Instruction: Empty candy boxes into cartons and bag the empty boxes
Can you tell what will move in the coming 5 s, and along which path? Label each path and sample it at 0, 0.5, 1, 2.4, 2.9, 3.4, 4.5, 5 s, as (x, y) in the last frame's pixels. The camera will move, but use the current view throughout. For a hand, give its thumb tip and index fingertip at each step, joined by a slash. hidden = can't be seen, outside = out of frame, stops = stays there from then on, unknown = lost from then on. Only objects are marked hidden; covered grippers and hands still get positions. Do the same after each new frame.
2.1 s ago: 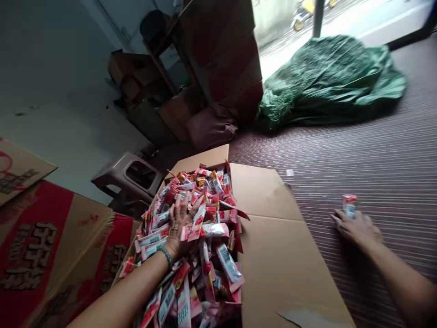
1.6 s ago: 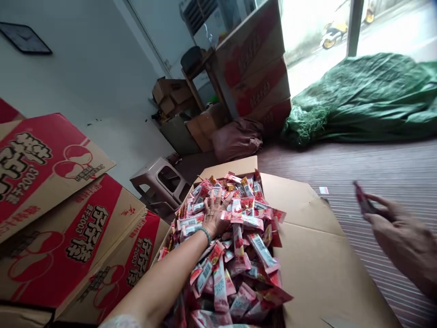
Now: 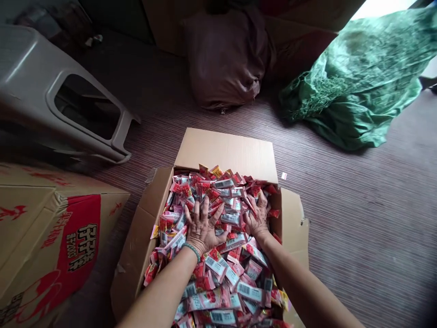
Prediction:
brown carton full of candy packets: (215, 251) (215, 251) (215, 251) (215, 251) (221, 254) (219, 272) (223, 255) (219, 252)
left hand: (223, 227)/(220, 205) (224, 232)/(220, 210) (227, 270)/(208, 236) outside unknown

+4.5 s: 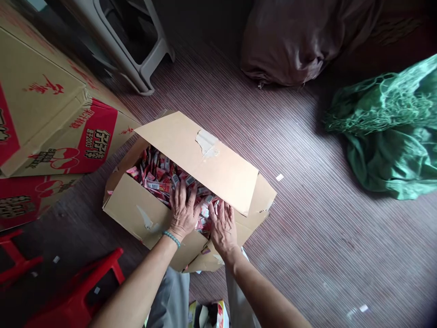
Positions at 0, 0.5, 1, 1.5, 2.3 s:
left hand: (202, 205)/(197, 186) (208, 204)/(209, 190) (202, 205)/(196, 191) (207, 203)/(207, 188) (84, 191)/(108, 188)
right hand: (212, 220)/(209, 203) (234, 240)/(234, 221) (221, 198)/(218, 183) (271, 228)/(266, 227) (189, 182)/(192, 165)

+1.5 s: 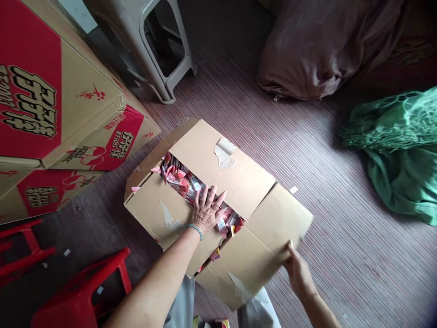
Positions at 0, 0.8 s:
brown carton full of candy packets: (201, 202) (193, 198)
left hand: (222, 209)/(224, 193) (107, 186)/(128, 186)
right hand: (288, 241)/(280, 240) (206, 187)/(210, 170)

